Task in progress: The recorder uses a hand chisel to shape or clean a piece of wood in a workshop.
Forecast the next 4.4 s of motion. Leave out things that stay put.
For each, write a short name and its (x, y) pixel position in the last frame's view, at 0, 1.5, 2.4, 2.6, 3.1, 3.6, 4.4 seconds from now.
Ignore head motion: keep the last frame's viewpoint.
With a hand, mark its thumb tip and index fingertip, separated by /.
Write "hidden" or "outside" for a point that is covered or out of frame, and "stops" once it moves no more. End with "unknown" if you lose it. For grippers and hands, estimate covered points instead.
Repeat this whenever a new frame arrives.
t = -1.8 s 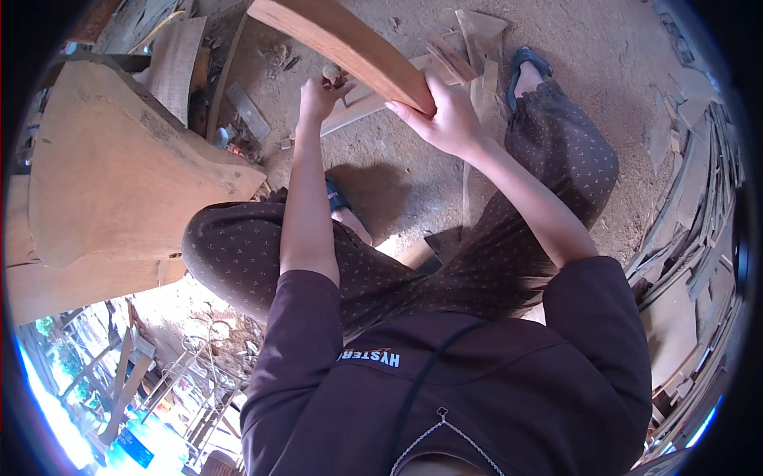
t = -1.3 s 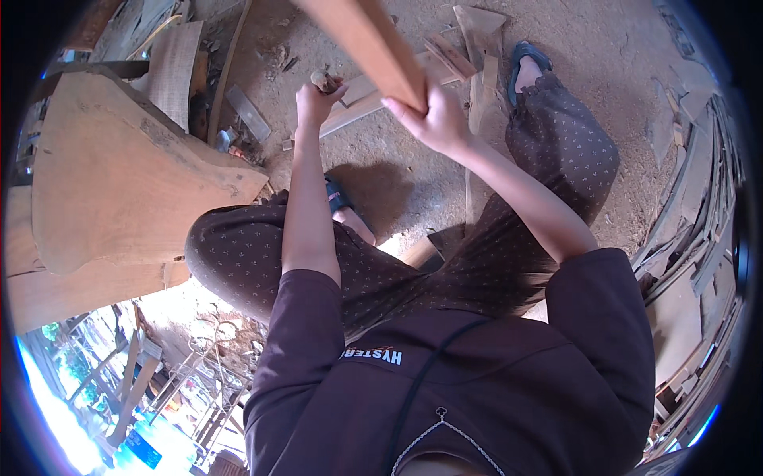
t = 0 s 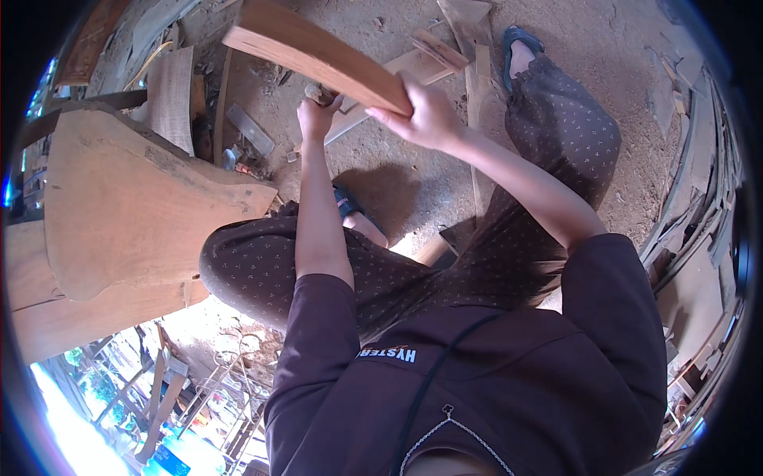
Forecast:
thick reddish wooden block mallet: (336, 65) (325, 61) (312, 75) (338, 75) (336, 62) (390, 51) (403, 95)
wooden-handled hand chisel: (323, 99) (320, 101) (322, 104) (322, 99) (323, 99) (313, 100) (310, 107)
left hand: (342, 100)/(333, 98) (340, 101)/(329, 95) (338, 97)/(329, 91) (339, 96)/(331, 93) (340, 100)/(331, 95) (331, 91)/(329, 96) (321, 106)/(311, 102)
right hand: (371, 118)/(390, 100) (365, 115)/(384, 96) (361, 126)/(380, 103) (371, 115)/(393, 99) (362, 119)/(384, 100) (400, 81)/(424, 73) (419, 111)/(444, 103)

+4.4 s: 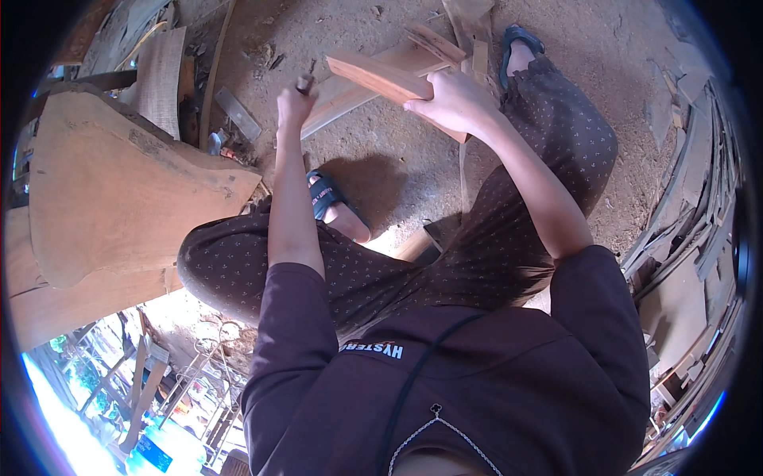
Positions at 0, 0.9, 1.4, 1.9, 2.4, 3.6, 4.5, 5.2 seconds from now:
thick reddish wooden block mallet: (396, 86) (394, 79) (395, 81) (396, 81) (402, 90) (399, 102) stops
wooden-handled hand chisel: (299, 93) (301, 119) (303, 117) (302, 112) (290, 63) (308, 73) stops
left hand: (311, 92)/(301, 87) (320, 114)/(307, 112) (323, 114)/(311, 109) (317, 105)/(307, 104) (305, 43)/(304, 40) (320, 54)/(315, 47) stops
right hand: (412, 103)/(438, 97) (408, 100)/(436, 92) (409, 103)/(436, 92) (410, 104)/(437, 92) (411, 108)/(432, 100) (409, 118)/(422, 110) (418, 118)/(420, 115) unknown

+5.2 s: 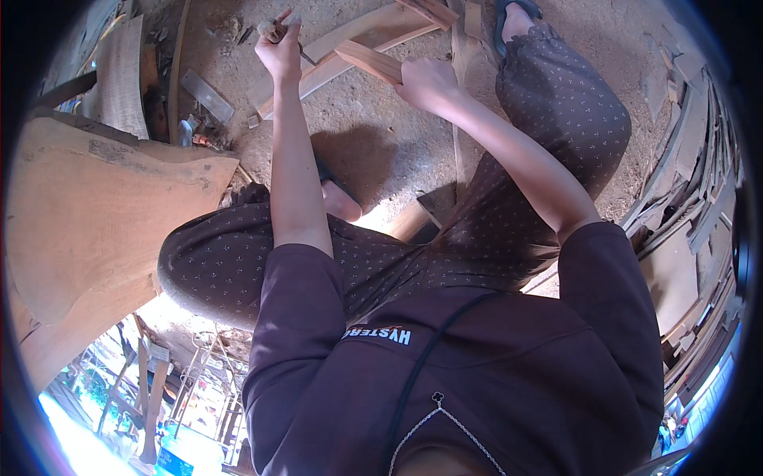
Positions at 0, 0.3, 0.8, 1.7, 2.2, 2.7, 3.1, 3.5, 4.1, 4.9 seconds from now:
thick reddish wooden block mallet: (386, 69) (386, 69) (387, 69) (374, 59) (379, 65) stops
wooden-handled hand chisel: (284, 40) (282, 41) (275, 43) (291, 35) (268, 46) (265, 49) (272, 46) (271, 46) (269, 47) (286, 42)
left hand: (297, 20)/(291, 15) (296, 22)/(290, 17) (288, 23)/(281, 17) (311, 21)/(297, 29) (283, 26)/(275, 31) (279, 28)/(271, 30) (286, 27)/(278, 29) (284, 27)/(277, 29) (280, 28)/(271, 31) (305, 26)/(298, 30)

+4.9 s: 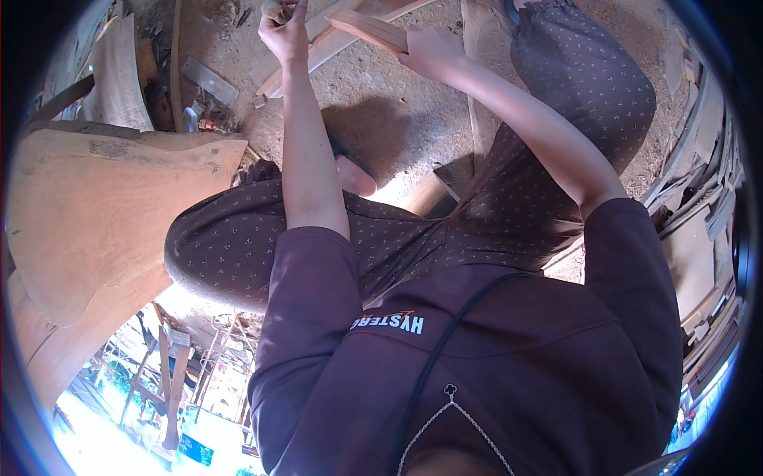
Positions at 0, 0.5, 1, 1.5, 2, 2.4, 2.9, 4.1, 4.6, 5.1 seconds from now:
thick reddish wooden block mallet: (385, 37) (387, 38) (398, 35) (337, 14) outside outside outside (306, 7) outside (256, 2)
left hand: (303, 1)/(295, 5) outside/(294, 6) (315, 4)/(304, 18) (312, 10)/(305, 20) (307, 9)/(301, 20) (306, 13)/(304, 15) (310, 14)/(308, 14) (301, 17)/(300, 24) (299, 19)/(297, 23) (305, 18)/(300, 13)
right hand: (402, 54)/(415, 42) (409, 55)/(414, 47) (402, 47)/(423, 38) (371, 41)/(386, 15) (368, 33)/(389, 13) (356, 18)/(380, 0) (341, 24)/(362, 2) (342, 25)/(366, 11) (338, 20)/(365, 2) (330, 49)/(354, 25)

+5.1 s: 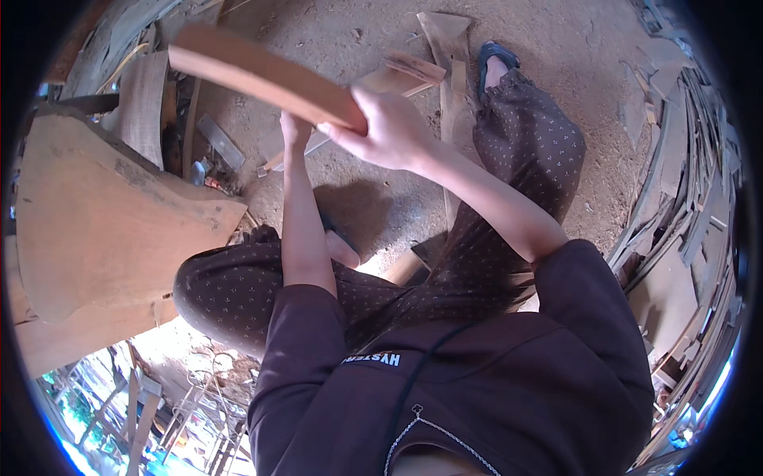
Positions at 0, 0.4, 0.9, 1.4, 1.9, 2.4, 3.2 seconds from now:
thick reddish wooden block mallet: (286, 86) (312, 54) (324, 112) (305, 79) (356, 73) (373, 132) (368, 123)
wooden-handled hand chisel: (292, 108) (295, 109) (293, 117) (296, 107) (289, 108) (290, 132) (289, 135)
left hand: (312, 101)/(308, 95) (312, 103)/(309, 105) (307, 107)/(303, 105) (314, 103)/(307, 105) (306, 99)/(306, 99) (303, 133)/(291, 125) (304, 135)/(292, 135)
right hand: (337, 136)/(355, 118) (343, 114)/(360, 100) (335, 129)/(355, 117) (335, 118)/(356, 106) (366, 106)/(387, 103) (391, 150)/(402, 145) (381, 142)/(398, 140)

